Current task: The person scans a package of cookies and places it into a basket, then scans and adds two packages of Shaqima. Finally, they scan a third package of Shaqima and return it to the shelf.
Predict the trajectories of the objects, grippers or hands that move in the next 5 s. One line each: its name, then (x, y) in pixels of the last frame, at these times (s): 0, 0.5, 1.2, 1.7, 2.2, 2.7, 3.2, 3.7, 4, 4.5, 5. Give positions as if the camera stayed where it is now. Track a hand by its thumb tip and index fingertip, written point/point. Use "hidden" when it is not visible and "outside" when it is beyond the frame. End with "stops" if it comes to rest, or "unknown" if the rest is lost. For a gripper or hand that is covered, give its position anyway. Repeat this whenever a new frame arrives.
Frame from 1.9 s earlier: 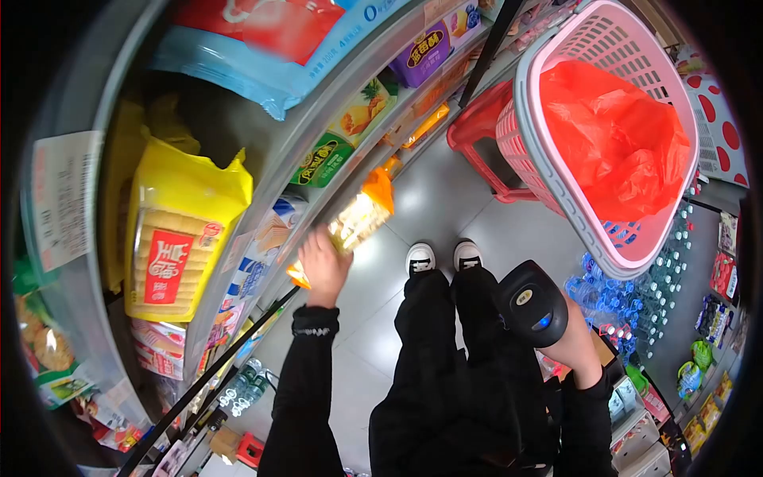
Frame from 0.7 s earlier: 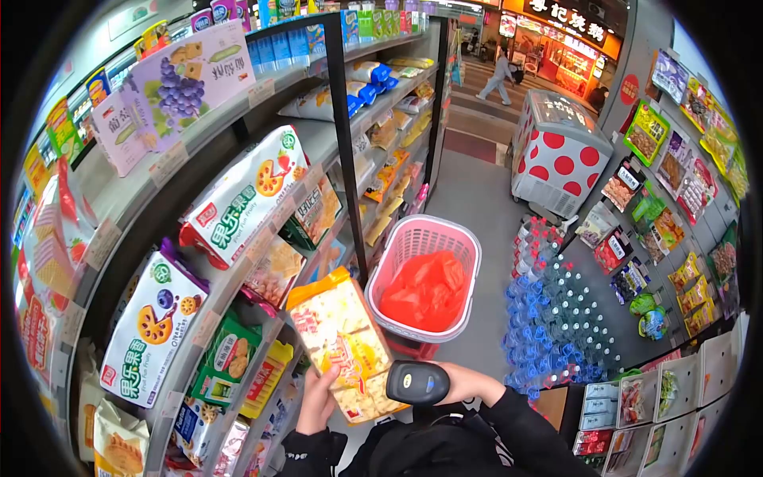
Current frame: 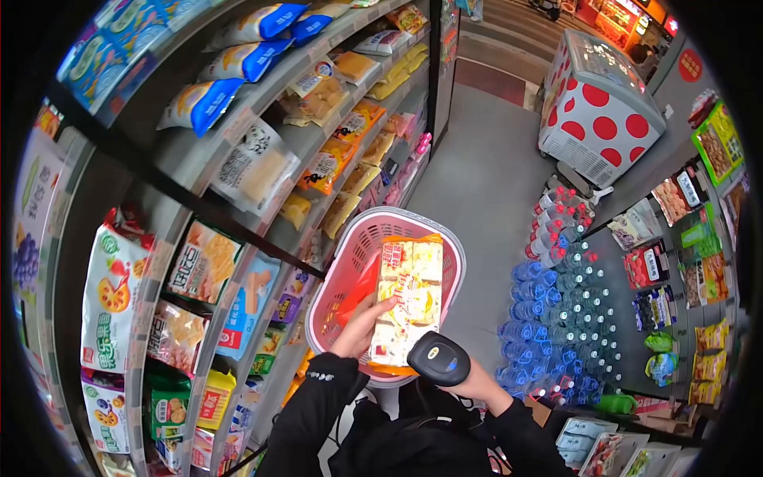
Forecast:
black handheld barcode scanner: (439, 359) (421, 319) (447, 336) (390, 385) (325, 462) (312, 474) (315, 441) (324, 405) (329, 393) (335, 380) (337, 383)
left hand: (393, 301)/(399, 293) (396, 283)/(397, 286) (397, 302)/(386, 287) (346, 370)/(348, 362) (291, 455)/(292, 446) (276, 472)/(277, 466) (283, 450)/(283, 443) (295, 406)/(288, 399) (285, 391)/(271, 386) (271, 379)/(263, 381) (267, 381)/(257, 378)
right hand: (436, 384)/(435, 352) (429, 339)/(421, 319) (451, 354)/(445, 327) (396, 404)/(389, 378) (334, 476)/(324, 455) outside/(315, 473) (319, 459)/(317, 444) (323, 419)/(321, 409) (329, 408)/(325, 398) (334, 394)/(333, 385) (335, 398)/(334, 389)

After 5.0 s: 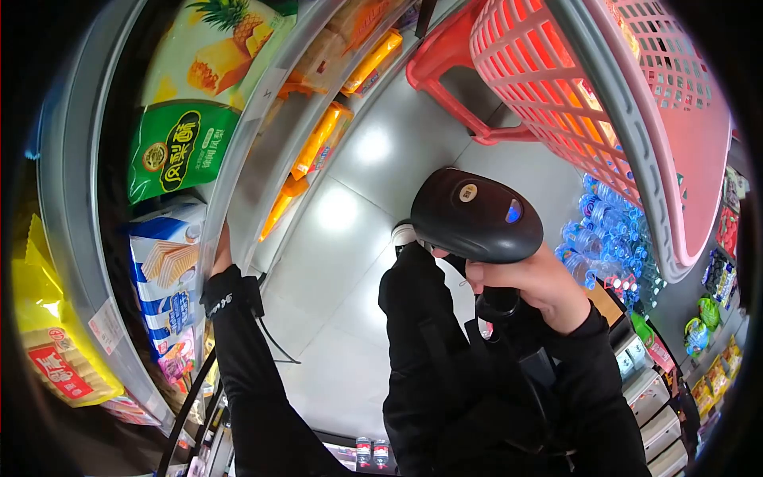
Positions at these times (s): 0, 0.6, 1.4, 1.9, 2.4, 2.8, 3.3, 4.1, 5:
black handheld barcode scanner: (477, 218) (474, 230) (501, 338) hidden hidden hidden hidden hidden hidden
clear shaqima pack with orange ends: hidden (250, 169) (271, 240) (359, 420) hidden hidden (698, 82) (632, 58) (626, 57)
left hand: (226, 201)/(206, 196) (247, 203)/(231, 199) (277, 307)/(242, 292) (349, 476)/(301, 457) unknown
right hand: (471, 275)/(459, 236) (465, 291)/(454, 247) (480, 403)/(474, 334) unknown

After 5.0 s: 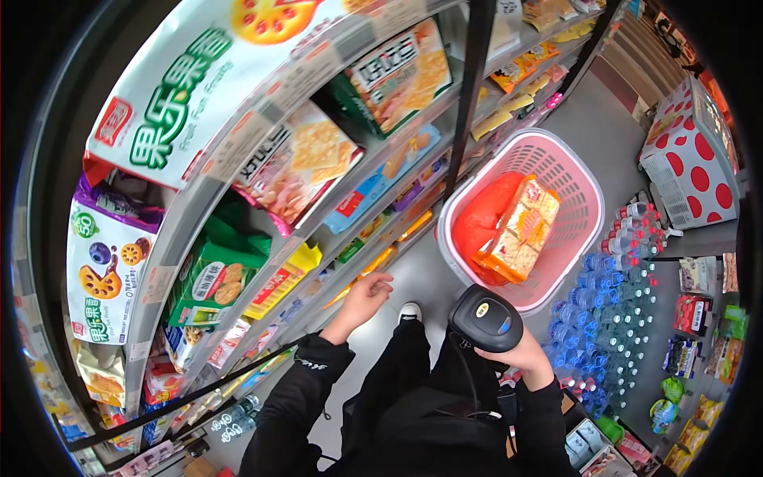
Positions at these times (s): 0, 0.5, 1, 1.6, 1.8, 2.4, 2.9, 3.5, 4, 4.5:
black handheld barcode scanner: (485, 320) (430, 330) (455, 314) (454, 307) (452, 307) (450, 310) (441, 316) (484, 343) (569, 253) (565, 255)
clear shaqima pack with orange ends: (412, 204) (412, 204) (412, 204) (415, 208) (417, 207) (406, 222) (389, 279) (417, 284) (530, 225) (528, 226)
left hand: (386, 290)/(391, 280) (377, 285)/(373, 269) (402, 240)/(399, 220) (404, 230)/(394, 218) (410, 226)/(400, 213) (395, 246)/(384, 231) (380, 304)/(367, 290) (409, 333)/(396, 301) (538, 228)/(533, 227) (520, 234)/(505, 211)
right hand: (476, 353)/(482, 307) (426, 355)/(428, 326) (449, 333)/(452, 307) (451, 323)/(452, 299) (448, 325)/(449, 297) (447, 327)/(447, 305) (439, 334)/(437, 312) (487, 367)/(479, 320) (565, 276)/(563, 255) (559, 272)/(556, 262)

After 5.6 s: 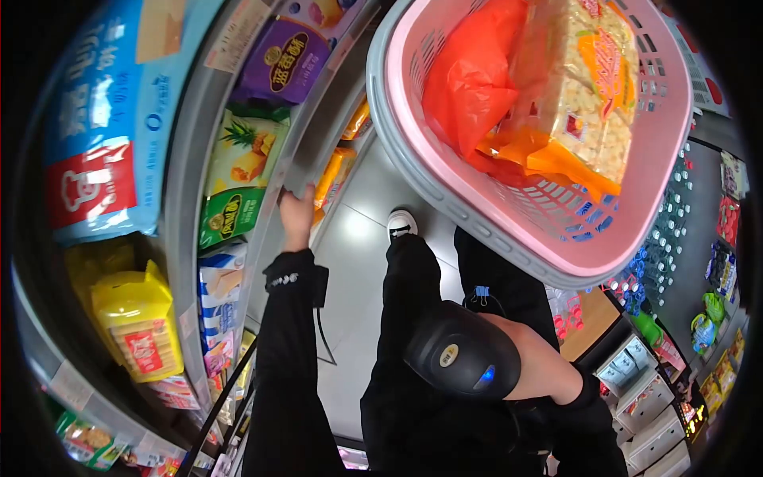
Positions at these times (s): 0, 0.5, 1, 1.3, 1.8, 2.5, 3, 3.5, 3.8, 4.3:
black handheld barcode scanner: (463, 357) (455, 299) (452, 295) (446, 300) (441, 336) (414, 344) (387, 367) (391, 403) outside hidden
clear shaqima pack with orange ends: hidden hidden (318, 123) (323, 129) (311, 176) (307, 207) (283, 264) (306, 352) (321, 426) (699, 122)
left hand: (312, 184)/(281, 182) (289, 143)/(280, 136) (310, 136)/(299, 129) (312, 147)/(301, 140) (299, 219)/(301, 204) (310, 247)/(317, 228) (282, 311)/(291, 291) (286, 398)/(287, 366) (279, 476)/(271, 419) (700, 344)/(663, 210)
right hand: (469, 384)/(457, 333) (459, 330)/(449, 276) (454, 332)/(446, 271) (449, 334)/(442, 280) (441, 373)/(433, 320) (420, 380)/(410, 333) (397, 402)/(387, 357) (415, 439)/(397, 394) outside unknown

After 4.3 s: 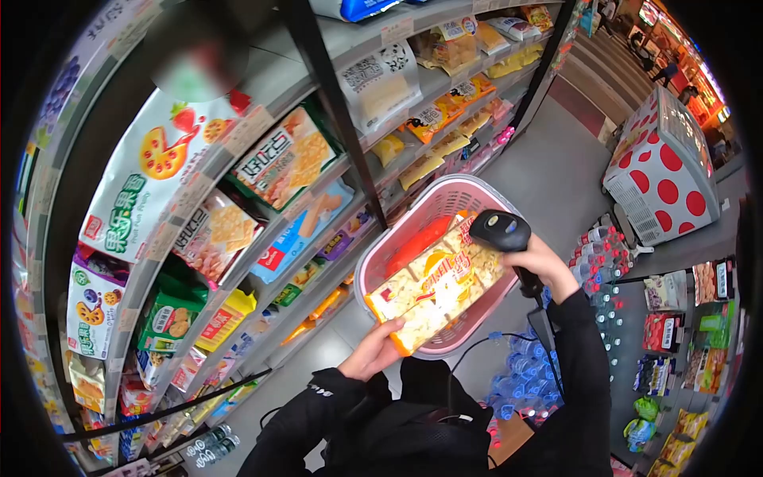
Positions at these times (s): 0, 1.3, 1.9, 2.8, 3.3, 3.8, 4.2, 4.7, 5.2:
black handheld barcode scanner: (501, 233) (528, 324) (312, 423) (307, 446) (349, 427) (351, 404) (352, 388) (377, 358) (382, 358)
clear shaqima pack with orange ends: (439, 281) (456, 266) stops
left hand: (402, 324)/(411, 306) (427, 340)/(432, 333) (263, 396)/(270, 387) (235, 424)/(240, 420) (259, 429)/(264, 423) (296, 406)/(301, 402) (296, 376)/(299, 374) (305, 344)/(290, 331) (300, 342)/(291, 331)
right hand: (502, 260)/(497, 235) (512, 349)/(523, 320) (318, 445)/(314, 417) (313, 465)/(310, 451) (355, 447)/(352, 433) (356, 418)/(358, 408) (355, 400)/(357, 389) (376, 370)/(377, 356) (379, 369)/(382, 357)

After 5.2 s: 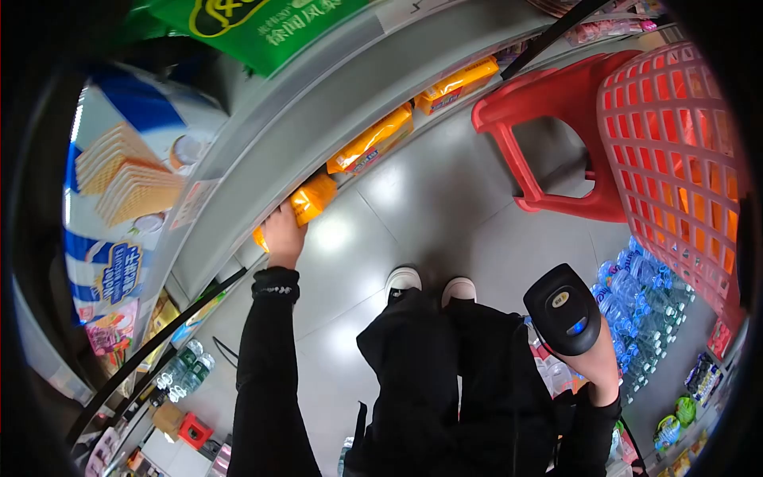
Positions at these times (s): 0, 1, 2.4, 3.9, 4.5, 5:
black handheld barcode scanner: (561, 310) hidden hidden hidden hidden (572, 424)

